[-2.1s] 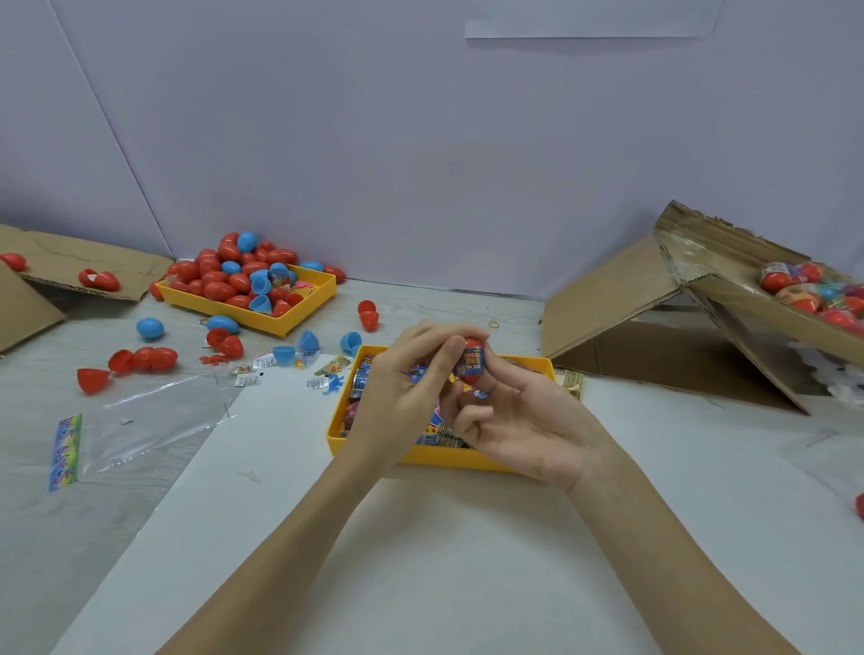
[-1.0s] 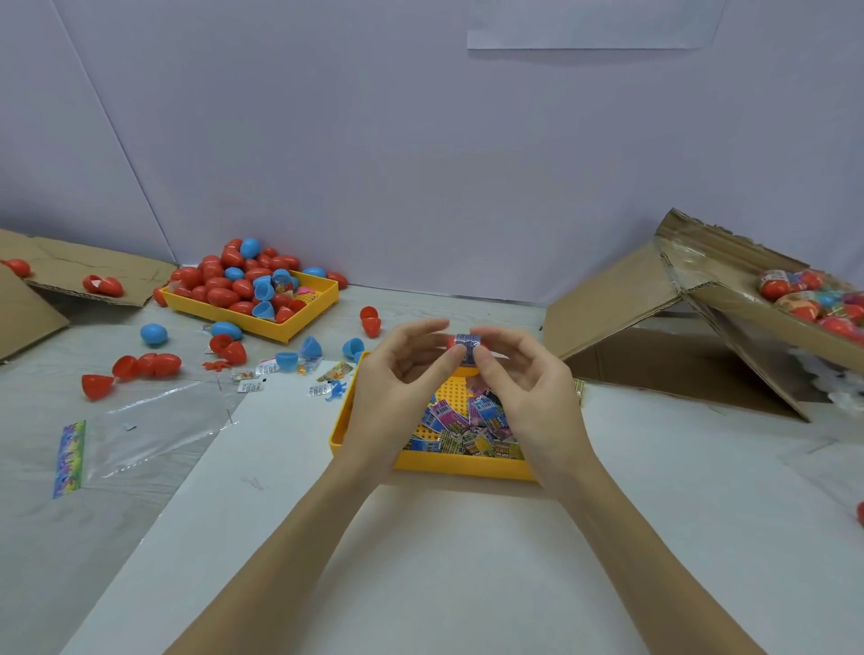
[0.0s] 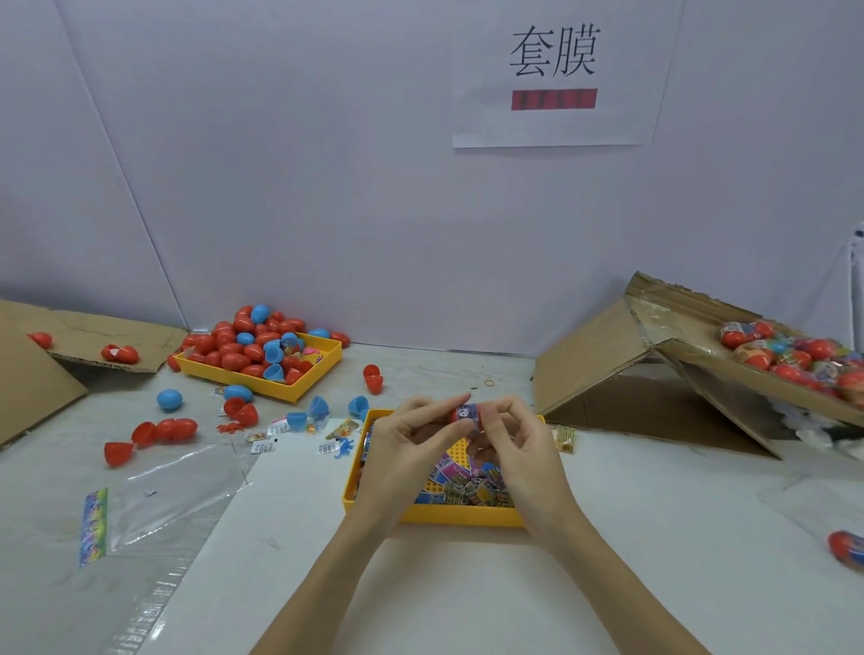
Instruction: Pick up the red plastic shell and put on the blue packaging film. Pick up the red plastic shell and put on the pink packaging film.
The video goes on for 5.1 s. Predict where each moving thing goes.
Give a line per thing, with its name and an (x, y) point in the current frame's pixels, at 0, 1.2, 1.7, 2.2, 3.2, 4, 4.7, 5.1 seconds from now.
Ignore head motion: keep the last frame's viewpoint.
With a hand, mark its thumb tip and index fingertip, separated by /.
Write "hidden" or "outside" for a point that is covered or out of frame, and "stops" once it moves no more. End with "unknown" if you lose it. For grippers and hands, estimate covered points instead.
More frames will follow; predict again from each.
open red plastic shell: hidden hidden hidden hidden (412, 432) (345, 443) (282, 454) (282, 454)
left hand: (468, 422)/(465, 390) (390, 365)/(394, 364) (320, 361)/(308, 356) (291, 366)/(294, 349) (392, 389)/(416, 408) (314, 387)/(301, 381) (313, 379)/(295, 377) (294, 351)/(296, 347)
right hand: (482, 405)/(471, 417) (488, 421)/(470, 442) (481, 424)/(464, 444) (481, 425)/(464, 446) (436, 459)/(438, 404) (463, 428)/(449, 407) (458, 432)/(439, 437) (456, 434)/(437, 441)

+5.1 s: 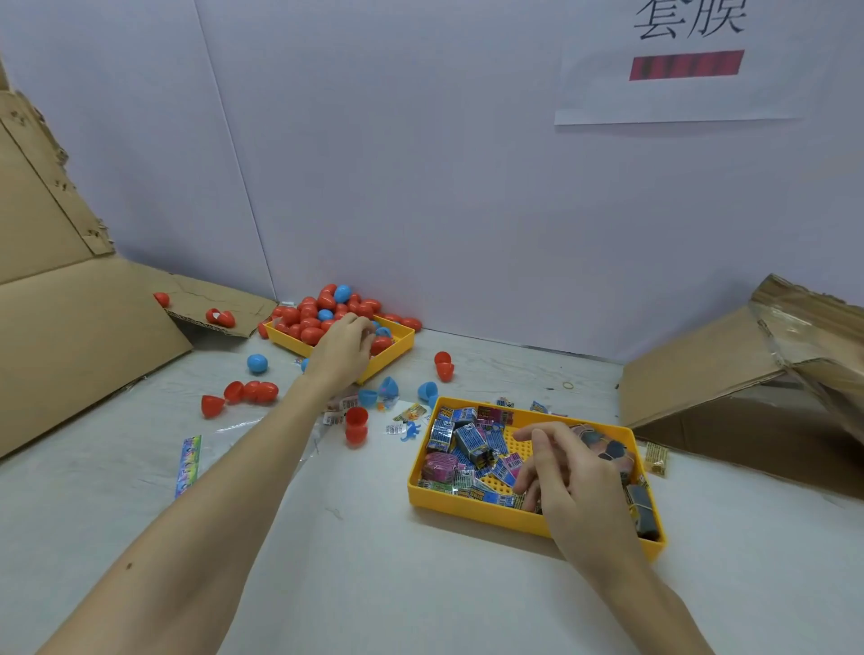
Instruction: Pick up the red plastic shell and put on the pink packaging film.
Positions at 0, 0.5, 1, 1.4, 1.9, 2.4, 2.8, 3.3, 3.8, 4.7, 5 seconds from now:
red plastic egg shell: (381, 344) (390, 338) (540, 413) (527, 430) (529, 435) (528, 423) (523, 419) (502, 423) (505, 426) (471, 432) (481, 444)
pink packaging film: hidden hidden hidden hidden hidden hidden hidden (513, 467) (517, 469) (519, 445) (522, 441)
left hand: (370, 330)/(372, 326) (391, 335)/(390, 329) (544, 411)/(531, 386) (517, 416)/(523, 409) (527, 431)/(529, 417) (509, 424)/(521, 402) (525, 423)/(519, 397) (504, 413)/(520, 392) (512, 417)/(519, 398) (485, 414)/(501, 430) (513, 434)/(508, 439)
right hand: (534, 436)/(512, 440) (538, 436)/(514, 441) (527, 442)/(547, 392) (508, 451)/(526, 414) (509, 452)/(535, 420) (535, 430)/(531, 434) (545, 428)/(527, 439) (516, 459)/(526, 455) (527, 465)/(532, 462) (531, 442)/(526, 461) (538, 440)/(522, 446)

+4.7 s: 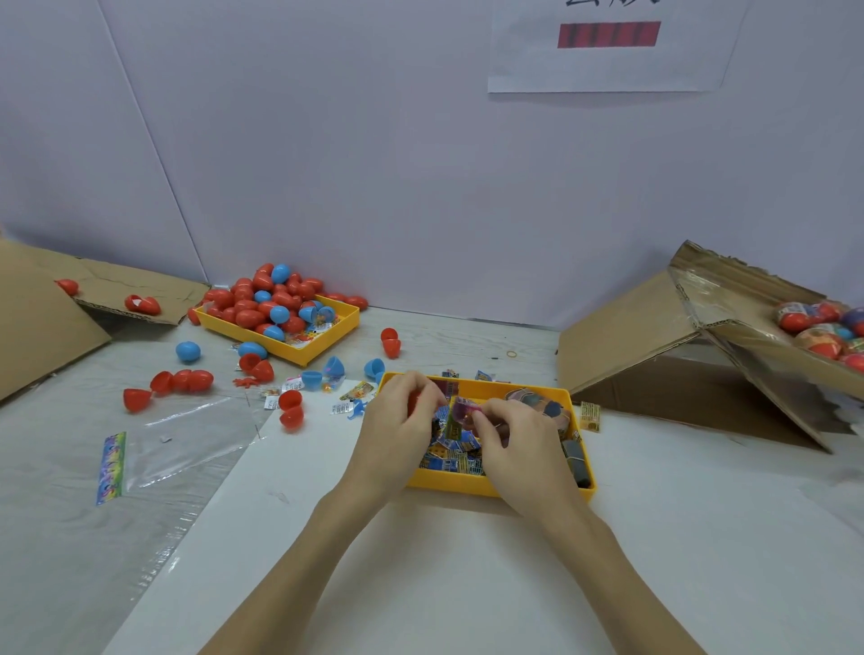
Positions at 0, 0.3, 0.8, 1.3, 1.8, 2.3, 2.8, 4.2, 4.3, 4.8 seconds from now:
red plastic egg shell: (413, 402) (424, 413) (419, 419) (413, 424) (459, 404) (456, 398) (457, 393) (464, 392) (465, 392) (457, 399)
pink packaging film: (463, 412) (465, 408) (475, 395) (476, 400) (486, 401) (482, 399) (478, 386) (493, 397) (494, 397) (482, 394)
left hand: (429, 385)/(444, 400) (457, 402)/(451, 407) (474, 401)/(438, 388) (421, 359)/(450, 382) (477, 407)/(467, 383) (469, 409)/(469, 375) (465, 396)/(451, 371) (468, 385)/(459, 380) (471, 387)/(456, 381) (471, 399)/(453, 384)
right hand: (474, 409)/(470, 427) (480, 406)/(465, 413) (489, 403)/(485, 399) (481, 394)/(478, 409) (490, 391)/(478, 407) (491, 384)/(474, 404) (484, 394)/(479, 385) (505, 377)/(491, 395) (505, 376)/(491, 394) (494, 380)/(485, 391)

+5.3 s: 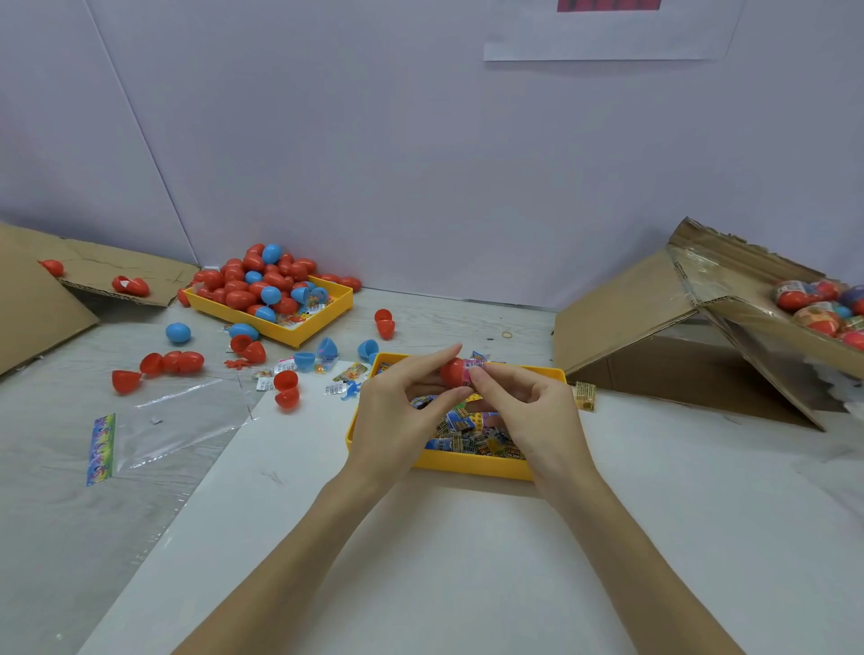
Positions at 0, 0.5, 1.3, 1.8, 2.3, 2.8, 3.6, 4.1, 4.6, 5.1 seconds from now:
red plastic egg shell: (456, 373) (460, 372) (461, 374) (459, 381) (464, 378) (466, 374) (462, 376) (466, 375) (463, 375) (512, 354)
pink packaging film: (468, 371) (473, 372) (472, 374) (470, 379) (470, 375) (470, 373) (465, 375) (471, 374) (467, 374) (512, 353)
left hand: (468, 390)/(452, 337) (467, 385)/(462, 345) (463, 387)/(462, 353) (472, 394)/(459, 366) (468, 387)/(464, 355) (464, 386)/(462, 347) (469, 390)/(463, 350) (470, 391)/(464, 342) (456, 383)/(459, 341) (430, 355)/(440, 331)
right hand: (475, 369)/(471, 362) (476, 361)/(461, 369) (473, 363)/(456, 374) (474, 364)/(451, 380) (479, 358)/(455, 370) (484, 358)/(461, 360) (482, 358)/(463, 358) (487, 359)/(466, 365) (489, 358)/(467, 373) (524, 348)/(485, 375)

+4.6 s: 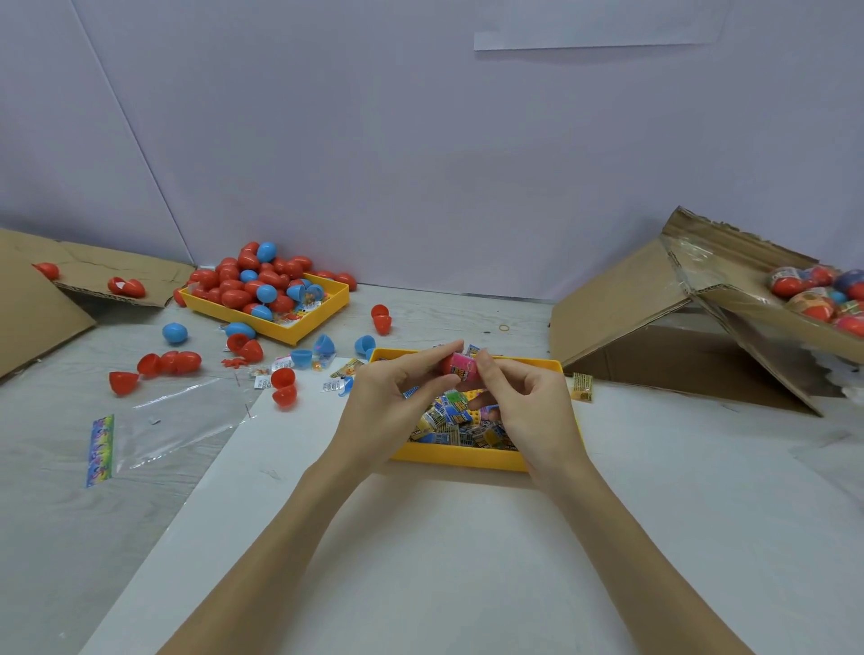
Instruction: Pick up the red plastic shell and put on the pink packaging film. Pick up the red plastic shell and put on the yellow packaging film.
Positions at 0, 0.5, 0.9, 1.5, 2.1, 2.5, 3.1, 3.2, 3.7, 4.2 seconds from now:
red plastic egg shell: (459, 369) (508, 347) hidden hidden hidden hidden hidden hidden hidden hidden
pink packaging film: (463, 367) (508, 345) hidden hidden hidden hidden hidden hidden hidden hidden
red plastic egg shell: (346, 281) (346, 281) (346, 281) (346, 281) (352, 279) (376, 272) (463, 374) (464, 371) (463, 364) (465, 363)
left hand: (452, 376)/(454, 334) (425, 349)/(435, 325) (409, 352)/(421, 345) (371, 338)/(378, 331) (374, 292)/(359, 284) (384, 277)/(374, 270) (474, 392)/(459, 357) (465, 390)/(458, 354) (460, 384)/(461, 343) (478, 380)/(463, 340)
right hand: (484, 351)/(462, 366) (520, 340)/(481, 368) (664, 252)/(625, 226) (492, 356)/(480, 396) (493, 352)/(480, 392) (496, 347)/(481, 388) (467, 368)/(461, 360) (460, 377)/(461, 360) (461, 370)/(464, 357) (480, 358)/(468, 373)

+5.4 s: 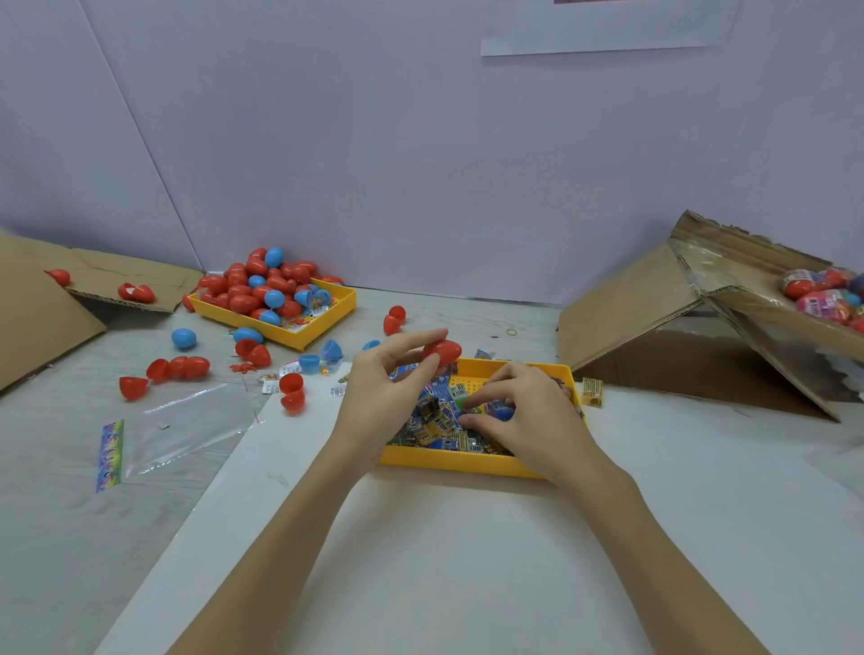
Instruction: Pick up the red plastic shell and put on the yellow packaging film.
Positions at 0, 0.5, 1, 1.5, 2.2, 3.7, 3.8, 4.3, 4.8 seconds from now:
red plastic egg shell: (443, 352) (425, 368) (440, 396) (433, 400) (417, 381) (460, 373) (460, 372) (464, 379) (458, 374)
yellow packaging film: hidden (470, 400) (481, 394) (467, 390) hidden (492, 382) (491, 379) (489, 377) (476, 362)
left hand: (438, 353)/(445, 323) (404, 349)/(440, 350) (486, 400)/(471, 385) (468, 388)/(467, 380) (462, 363)/(464, 377) (464, 373)/(464, 354) (464, 368)/(461, 353) (471, 377)/(465, 359) (474, 382)/(461, 359)
right hand: (456, 417)/(460, 406) (487, 379)/(484, 397) (487, 369)/(489, 390) (474, 387)/(470, 384) (504, 357)/(486, 343) (494, 363)/(489, 377) (497, 356)/(488, 376) (497, 354)/(486, 377) (479, 373)/(476, 360)

